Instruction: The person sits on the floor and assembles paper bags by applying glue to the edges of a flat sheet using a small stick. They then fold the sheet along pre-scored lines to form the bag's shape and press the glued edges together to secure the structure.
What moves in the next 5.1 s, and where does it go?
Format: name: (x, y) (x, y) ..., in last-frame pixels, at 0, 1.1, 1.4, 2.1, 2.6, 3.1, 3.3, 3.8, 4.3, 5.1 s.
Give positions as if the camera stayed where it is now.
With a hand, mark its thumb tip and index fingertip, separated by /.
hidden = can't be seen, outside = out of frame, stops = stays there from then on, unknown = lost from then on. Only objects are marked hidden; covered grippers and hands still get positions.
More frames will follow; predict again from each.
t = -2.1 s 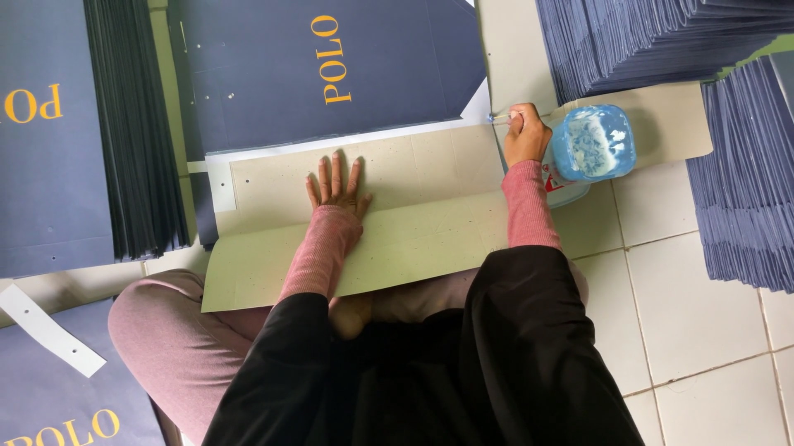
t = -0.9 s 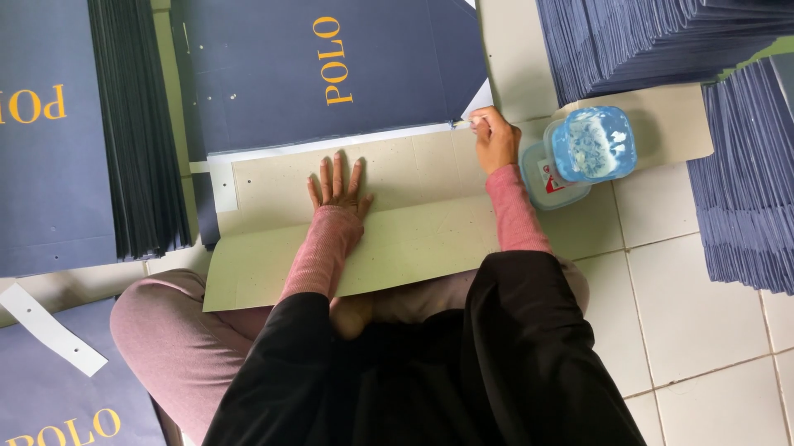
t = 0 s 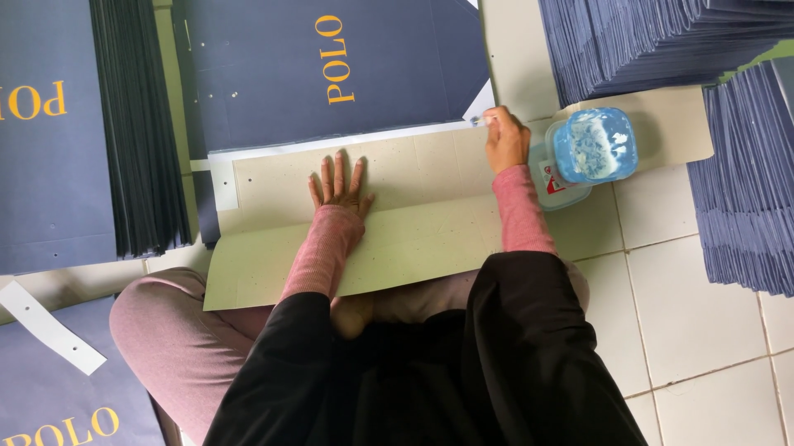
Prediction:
navy POLO paper bag sheet: (347, 124) (347, 124) (347, 124) (342, 128) (316, 127) (317, 102) (320, 99) (333, 100) stops
small glue stick: (480, 120) (512, 112) (501, 123) hidden hidden hidden hidden hidden hidden hidden
left hand: (372, 193)/(361, 161) (372, 194)/(361, 161) (370, 193)/(360, 162) (322, 211)/(345, 193) (171, 187)/(179, 178) (172, 136)/(187, 128) (185, 135)/(192, 129) (216, 146)/(202, 128) (233, 159)/(213, 130) (236, 162)/(224, 140)
right hand: (492, 119)/(485, 115) (533, 113)/(524, 110) (515, 122)/(508, 119) (460, 228)/(459, 206) (373, 240)/(368, 241) (339, 124)/(341, 128) (333, 124)/(334, 122) (339, 129)/(342, 126) stops

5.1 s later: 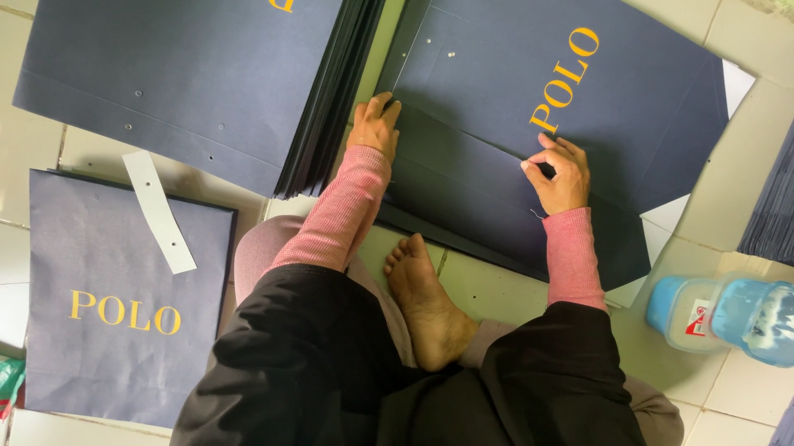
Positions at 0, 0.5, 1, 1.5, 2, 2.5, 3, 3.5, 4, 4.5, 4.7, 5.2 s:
left hand: (394, 133)/(396, 106) (387, 133)/(396, 106) (418, 153)/(415, 116) (417, 152)/(414, 114) (417, 151)/(413, 114) (421, 153)/(415, 116) (426, 158)/(424, 122) (425, 159)/(424, 123) (426, 159)/(424, 122) (465, 175)/(462, 135) (497, 190)/(492, 149) (510, 193)/(505, 151)

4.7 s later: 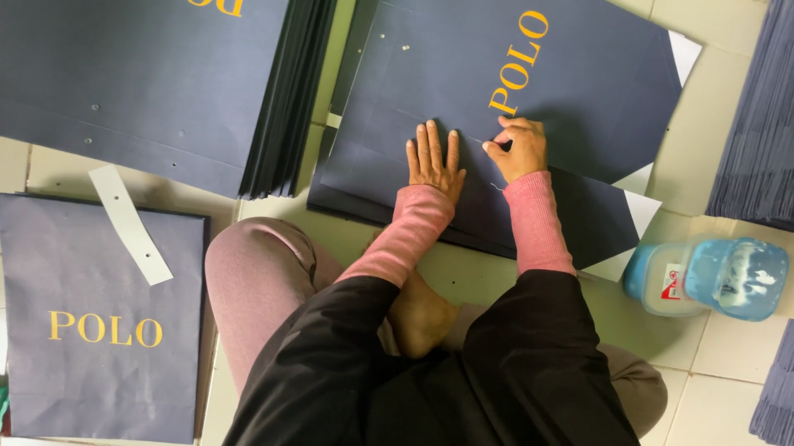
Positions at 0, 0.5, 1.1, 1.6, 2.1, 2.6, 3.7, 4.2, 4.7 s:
left hand: (463, 173)/(454, 134) (477, 176)/(467, 135) (474, 176)/(467, 135) (475, 173)/(466, 134) (489, 182)/(483, 140) (531, 198)/(529, 156) (535, 191)/(541, 156) (532, 189)/(539, 157) (533, 183)/(534, 155)
right hand: (487, 146)/(496, 143) (496, 148)/(502, 144) (555, 173)/(563, 170) (555, 172)/(562, 171) (554, 172)/(561, 169) (606, 192)/(610, 190) (603, 190)/(606, 190) (606, 189)/(607, 188) (614, 190)/(615, 190)

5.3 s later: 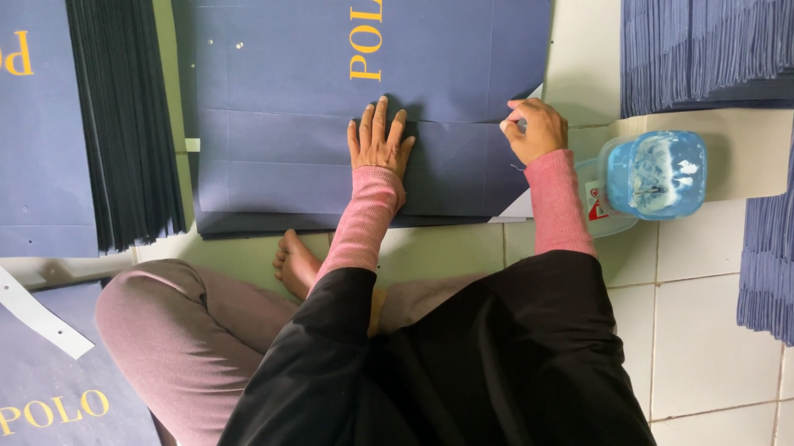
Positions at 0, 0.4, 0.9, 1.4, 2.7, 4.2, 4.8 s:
left hand: (412, 139)/(402, 115) (413, 138)/(403, 116) (433, 149)/(430, 112) (464, 161)/(461, 125) (462, 160)/(459, 124) (462, 160)/(458, 124) (460, 162)/(466, 127)
right hand: (509, 124)/(511, 124) (508, 125)/(510, 124) (507, 125)/(510, 123) (503, 124)/(508, 123) (534, 123)/(545, 116) (526, 125)/(529, 124) (522, 123)/(526, 123)

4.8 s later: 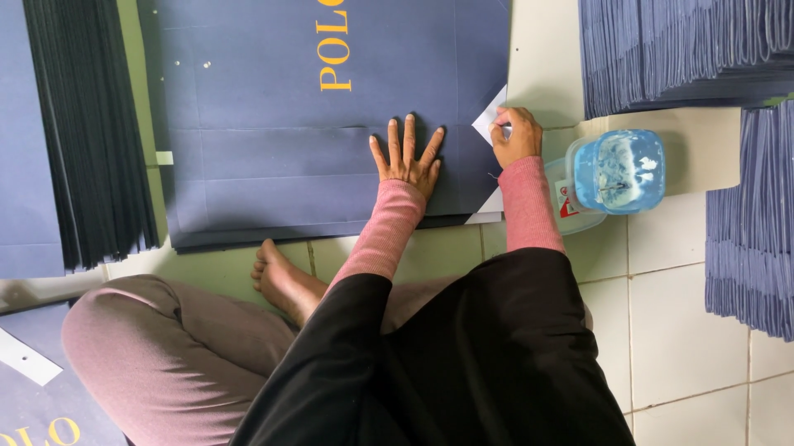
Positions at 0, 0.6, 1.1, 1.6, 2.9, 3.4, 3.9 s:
left hand: (437, 164)/(441, 130) (438, 163)/(439, 129) (438, 164)/(439, 130) (439, 164)/(439, 130) (385, 169)/(379, 132) (357, 176)/(341, 138) (344, 151)/(328, 116)
right hand: (494, 126)/(498, 126) (495, 124)/(498, 125) (493, 129)/(506, 116) (446, 155)/(490, 120) (438, 156)/(447, 123) stops

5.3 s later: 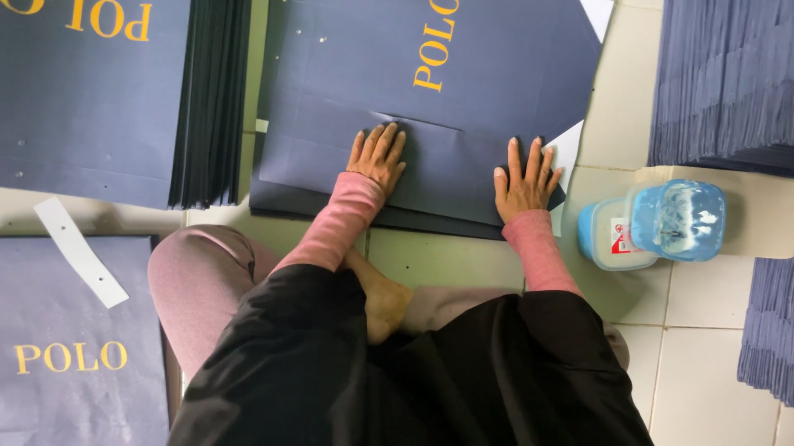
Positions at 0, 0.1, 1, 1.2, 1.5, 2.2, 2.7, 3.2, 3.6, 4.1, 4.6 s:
navy POLO paper bag sheet: (427, 95) (425, 96) (421, 90) (420, 91) (419, 91) (422, 92) (425, 89) (421, 89) (417, 89) (418, 95) (406, 116)
left hand: (402, 163)/(403, 134) (402, 165)/(402, 131) (378, 148)/(369, 116) (334, 133)/(322, 101) (335, 134)/(324, 103) (349, 126)/(344, 110) (374, 118)/(379, 109) (372, 116)/(369, 110) (367, 114)/(367, 111) (367, 119)/(367, 116) (351, 133)/(350, 130)
right hand: (498, 172)/(513, 141) (498, 172)/(513, 142) (417, 154)/(427, 123) (416, 154)/(423, 121) (372, 143)/(391, 112) (393, 156)/(412, 121) (393, 150)/(413, 117) (408, 139)/(411, 115) (411, 120)/(409, 114) (487, 146)/(487, 140) (506, 192)/(506, 178)

